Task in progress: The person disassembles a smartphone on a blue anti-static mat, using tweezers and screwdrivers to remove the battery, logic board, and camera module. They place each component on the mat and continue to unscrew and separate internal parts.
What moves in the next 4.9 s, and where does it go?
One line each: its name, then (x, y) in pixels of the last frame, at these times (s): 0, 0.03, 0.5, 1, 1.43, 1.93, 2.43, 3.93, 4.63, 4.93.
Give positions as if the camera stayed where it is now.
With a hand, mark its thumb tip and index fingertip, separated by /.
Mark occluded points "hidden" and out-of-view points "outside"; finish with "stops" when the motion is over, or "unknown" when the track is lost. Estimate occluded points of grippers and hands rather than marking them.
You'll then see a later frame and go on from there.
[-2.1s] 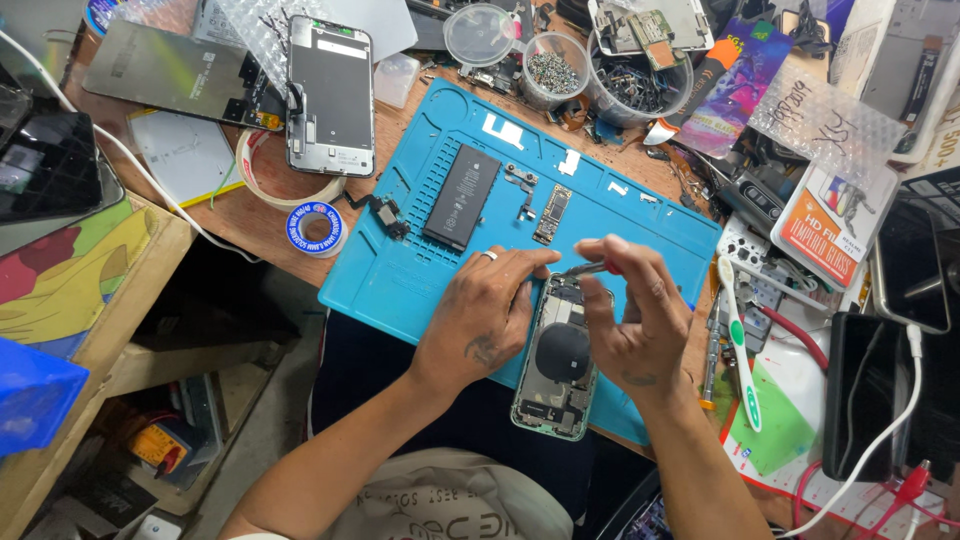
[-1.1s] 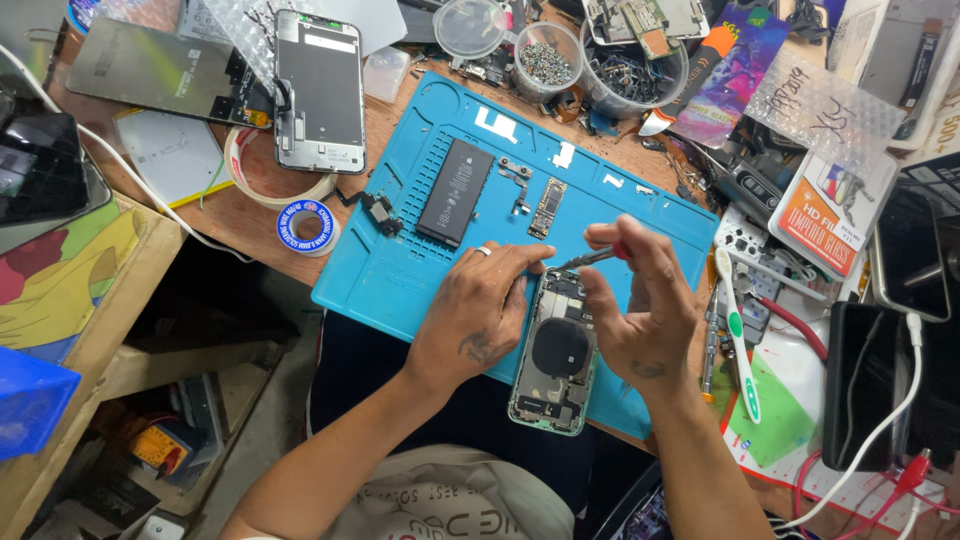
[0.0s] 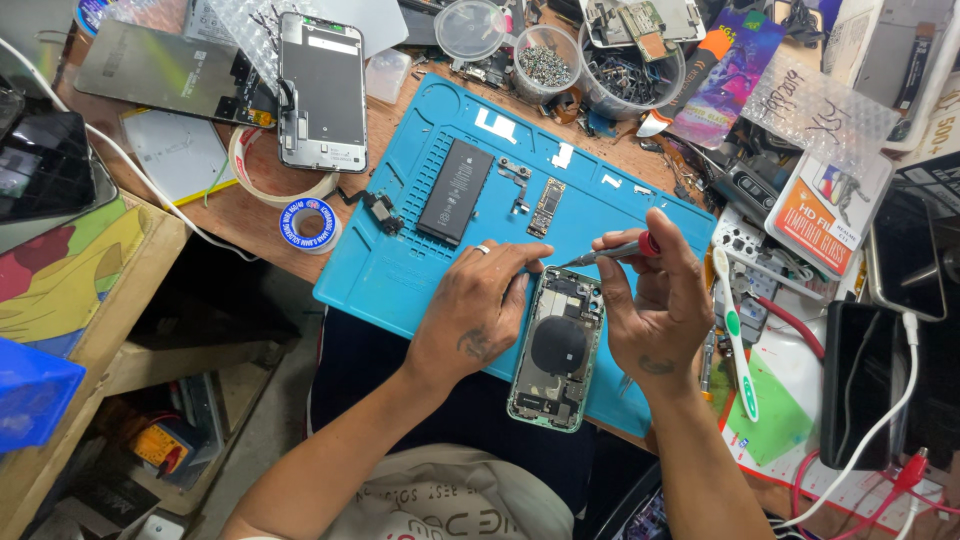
red-capped precision screwdriver: (609, 253) (608, 254) (601, 257) (606, 257) (604, 256) (605, 256) (622, 260) (874, 262) (707, 263) (625, 270)
left hand: (520, 283)/(547, 251) (521, 284)/(547, 251) (521, 285)/(549, 250) (521, 284)/(548, 250) (522, 286)/(548, 250) (523, 285)/(548, 249) (553, 293)/(550, 266) (652, 219)/(672, 219) (573, 254)/(588, 245) (539, 284)/(563, 256)
right hand: (598, 266)/(649, 214) (596, 267)/(646, 215) (581, 274)/(624, 228) (598, 268)/(640, 222) (597, 268)/(634, 220) (595, 268)/(635, 221) (621, 266)/(674, 218) (881, 273)/outside (704, 264)/(773, 228) (610, 281)/(656, 238)

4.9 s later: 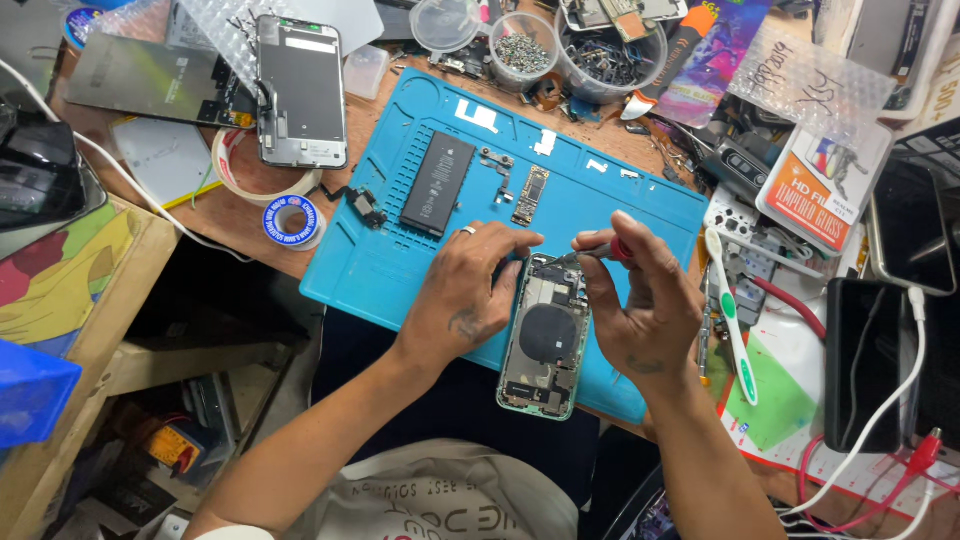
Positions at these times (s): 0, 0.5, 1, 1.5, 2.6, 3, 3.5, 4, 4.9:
red-capped precision screwdriver: (594, 252) (574, 250) (561, 252) (558, 252) (568, 248) (565, 250) (557, 257) (551, 255) (559, 252)
right hand: (582, 264)/(621, 217) (563, 265)/(591, 219) (542, 265)/(572, 218) (540, 265)/(569, 218) (549, 261)/(591, 212) (547, 262)/(584, 217) (534, 269)/(569, 228) (545, 268)/(557, 225) (547, 267)/(576, 223)

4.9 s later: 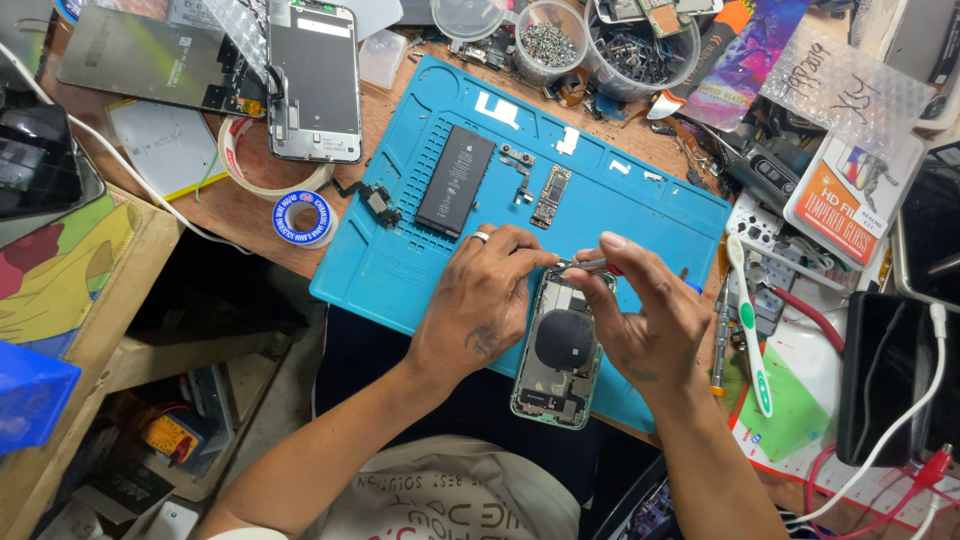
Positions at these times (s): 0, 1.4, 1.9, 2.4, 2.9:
red-capped precision screwdriver: (588, 264) hidden (650, 312) stops
blue-capped precision screwdriver: hidden (665, 330) (665, 330) (676, 342) (775, 313)
right hand: (573, 278)/(610, 235) (648, 269)/(666, 257) (732, 291)/(751, 268) (682, 298)/(698, 285) (790, 262)/(783, 248)

